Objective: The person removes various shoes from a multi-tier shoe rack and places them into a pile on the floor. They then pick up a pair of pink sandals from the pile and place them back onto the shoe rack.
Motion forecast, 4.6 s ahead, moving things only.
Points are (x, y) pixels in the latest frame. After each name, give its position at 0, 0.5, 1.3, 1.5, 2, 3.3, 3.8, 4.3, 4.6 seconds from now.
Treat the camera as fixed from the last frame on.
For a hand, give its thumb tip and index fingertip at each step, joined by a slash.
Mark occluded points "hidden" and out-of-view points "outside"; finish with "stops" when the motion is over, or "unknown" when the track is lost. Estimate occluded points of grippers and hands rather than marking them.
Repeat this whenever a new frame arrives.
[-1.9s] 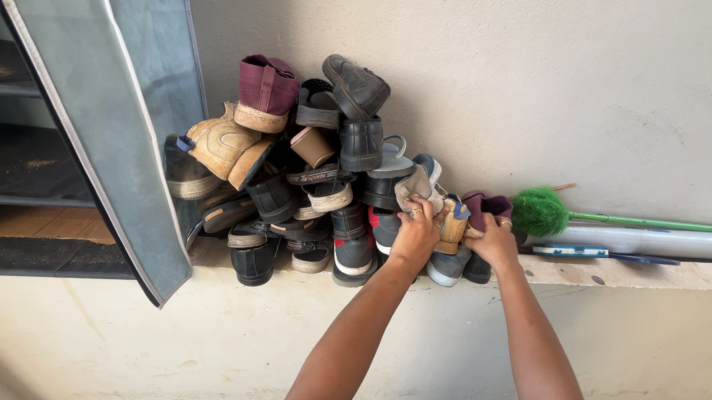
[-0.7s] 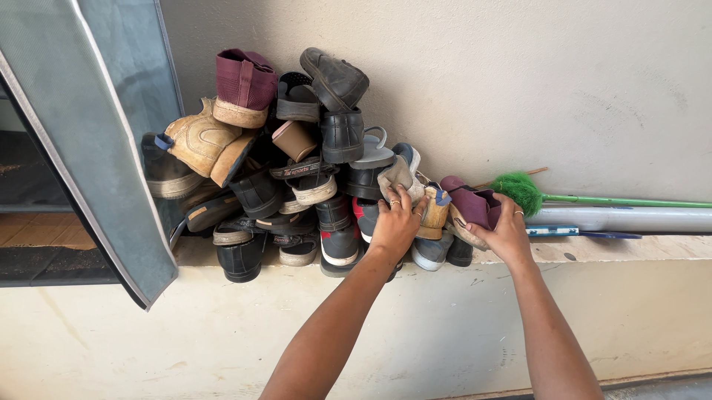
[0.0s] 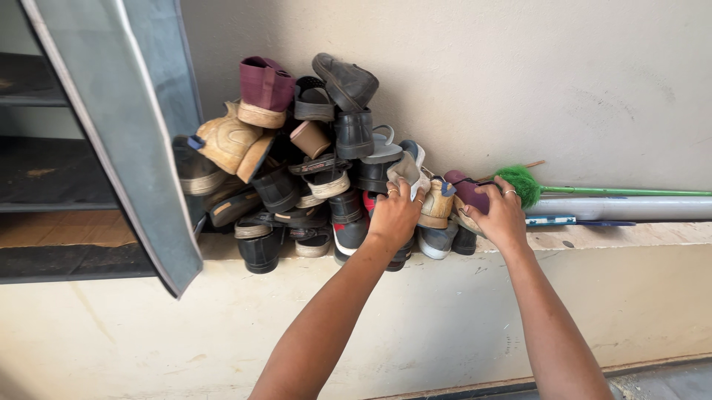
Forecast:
maroon sneaker: (469, 198) (471, 260) (471, 260) (471, 260) (471, 260) hidden hidden hidden hidden
left hand: (407, 209)/(419, 187) (360, 210)/(365, 190) (102, 245)/(109, 219) (28, 260)/(37, 233) outside outside outside outside outside
right hand: (465, 210)/(479, 191) (438, 205)/(449, 190) (280, 198)/(291, 177) (231, 203)/(241, 184) (83, 201)/(90, 180) outside outside outside outside

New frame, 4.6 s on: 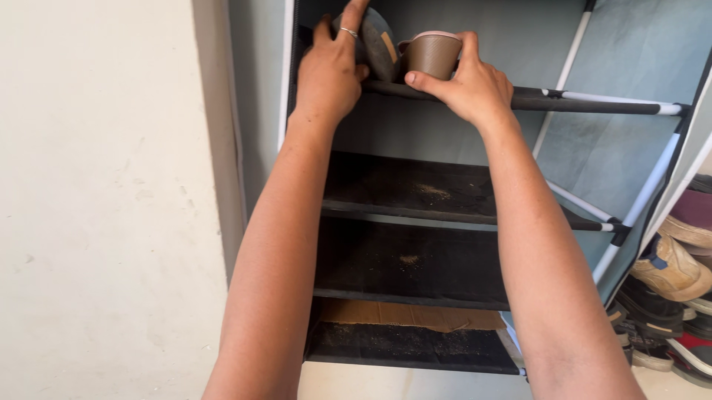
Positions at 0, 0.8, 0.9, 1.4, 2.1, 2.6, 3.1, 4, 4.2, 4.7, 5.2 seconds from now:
blue flip-flop: (376, 44) (369, 54) (372, 56) (384, 57) (409, 57) (414, 54) (416, 63) (396, 59) (407, 62) (434, 71) (484, 76)
pink wedge sandal: (432, 56) (436, 66) (436, 64) (437, 58) (440, 52) (458, 47) (471, 70) (503, 80) (516, 82) (577, 101) (672, 100)
left hand: (359, 70)/outside (372, 68)/(336, 12) (374, 70)/(337, 12) (388, 69)/(348, 20) (372, 55)/(413, 5) (382, 51)/(409, 21) (378, 67)/(399, 29) (394, 106)/(398, 98) (406, 109)/(409, 103) (435, 108)/(441, 102) (479, 119)/(490, 115)
right hand: (407, 81)/(458, 41) (419, 82)/(458, 38) (421, 79)/(457, 38) (415, 75)/(450, 41) (422, 71)/(454, 40) (449, 44)/(474, 28) (453, 90)/(511, 48) (484, 124)/(524, 75) (497, 128)/(536, 78) (560, 141)/(603, 90) (650, 140)/(704, 95)

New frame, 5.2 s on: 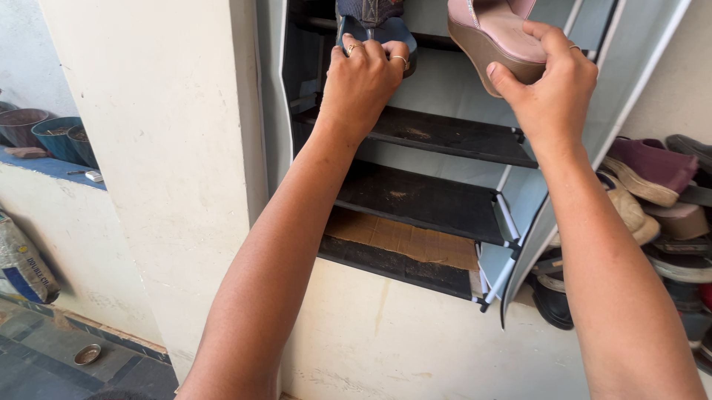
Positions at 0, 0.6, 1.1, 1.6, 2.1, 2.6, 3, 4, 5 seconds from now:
blue flip-flop: (374, 24) (416, 56) (482, 87) (587, 120) (711, 141) outside outside outside outside
pink wedge sandal: (496, 39) (658, 101) hidden hidden hidden outside outside outside outside
left hand: (376, 55)/(376, 51) (411, 93)/(415, 83) (452, 127)/(464, 116) (537, 158)/(541, 150) (615, 177)/(639, 164) outside outside outside outside
right hand: (497, 73)/(526, 36) (557, 99)/(595, 57) (627, 144)/(689, 97) outside outside outside outside outside outside

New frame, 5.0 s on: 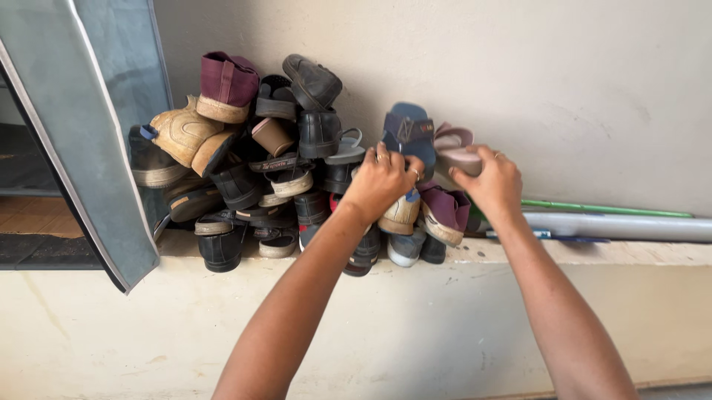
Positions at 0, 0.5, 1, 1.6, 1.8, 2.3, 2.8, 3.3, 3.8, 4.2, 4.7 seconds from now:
blue flip-flop: (408, 136) (403, 146) (398, 145) (399, 148) (399, 148) (398, 149) (400, 149) (405, 164) stops
pink wedge sandal: (456, 150) (446, 162) (442, 164) (441, 172) (440, 172) (439, 173) (439, 174) (454, 191) stops
left hand: (399, 170)/(401, 158) (390, 178)/(393, 169) (388, 180)/(391, 170) (395, 187)/(403, 168) (398, 186)/(406, 169) (398, 190)/(408, 170) (395, 194)/(409, 172) (385, 188)/(393, 168) (330, 179)/(339, 154) (258, 180)/(268, 153) (102, 197)/(115, 160)
right hand: (452, 172)/(470, 150) (437, 182)/(454, 163) (432, 183)/(448, 167) (431, 184)/(458, 162) (430, 186)/(459, 160) (429, 184)/(456, 157) (432, 177)/(456, 158) (427, 160)/(442, 143) (372, 149)/(386, 136) (304, 150)/(319, 138) (194, 160)/(212, 145)

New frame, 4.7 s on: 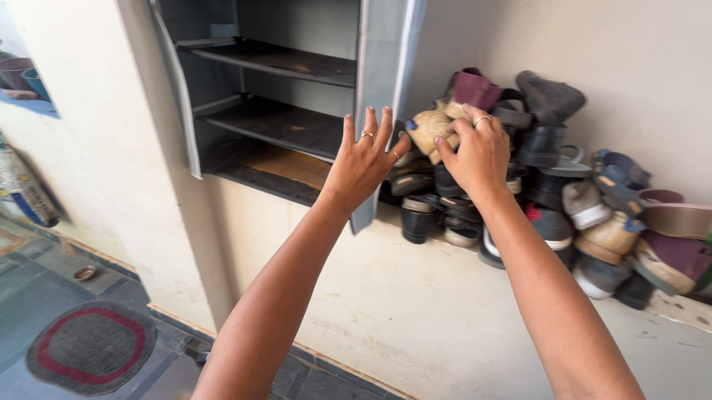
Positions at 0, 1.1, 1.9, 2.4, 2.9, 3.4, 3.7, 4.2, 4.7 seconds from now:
dark brown strappy sandal: hidden hidden hidden (228, 156) (230, 167) (235, 169) (235, 169) (226, 166) (210, 144)
left hand: (382, 154)/(401, 131) (200, 136)/(211, 115) (212, 134)/(216, 124) (225, 178)/(231, 174) (216, 189)/(220, 176) (227, 195)/(236, 185) (229, 192)/(236, 181) (216, 183)/(223, 174) (188, 151)/(197, 145)
right hand: (437, 141)/(451, 132) (269, 108)/(277, 104) (243, 65)/(248, 60) (233, 107)/(237, 101) (229, 154)/(229, 143) (239, 167)/(236, 142) (240, 171)/(235, 141) (240, 169)/(239, 144) (218, 99)/(215, 87)

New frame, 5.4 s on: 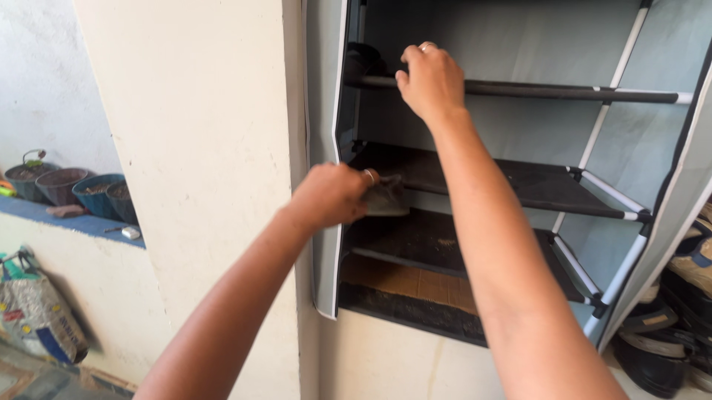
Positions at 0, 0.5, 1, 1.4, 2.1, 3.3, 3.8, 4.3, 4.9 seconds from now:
dark brown strappy sandal: (382, 196) (373, 204) (374, 207) (369, 205) (394, 212) (436, 219) (465, 238) (535, 287) (704, 364)
grey-black flip-flop: (365, 61) (363, 59) (361, 57) (360, 56) (403, 49) (521, 116) (639, 142) outside outside
left hand: (358, 207)/(373, 179) (357, 217)/(375, 188) (351, 216)/(371, 192) (349, 210)/(366, 194) (372, 215)/(391, 195) (427, 236)/(439, 216) (479, 265)/(491, 243) (549, 338)/(558, 320) outside
right hand: (401, 73)/(407, 60) (357, 66)/(364, 58) (364, 61)/(359, 57) (378, 56)/(375, 48) (433, 76)/(413, 48) (544, 172)/(529, 150) (643, 210)/(630, 181) outside outside

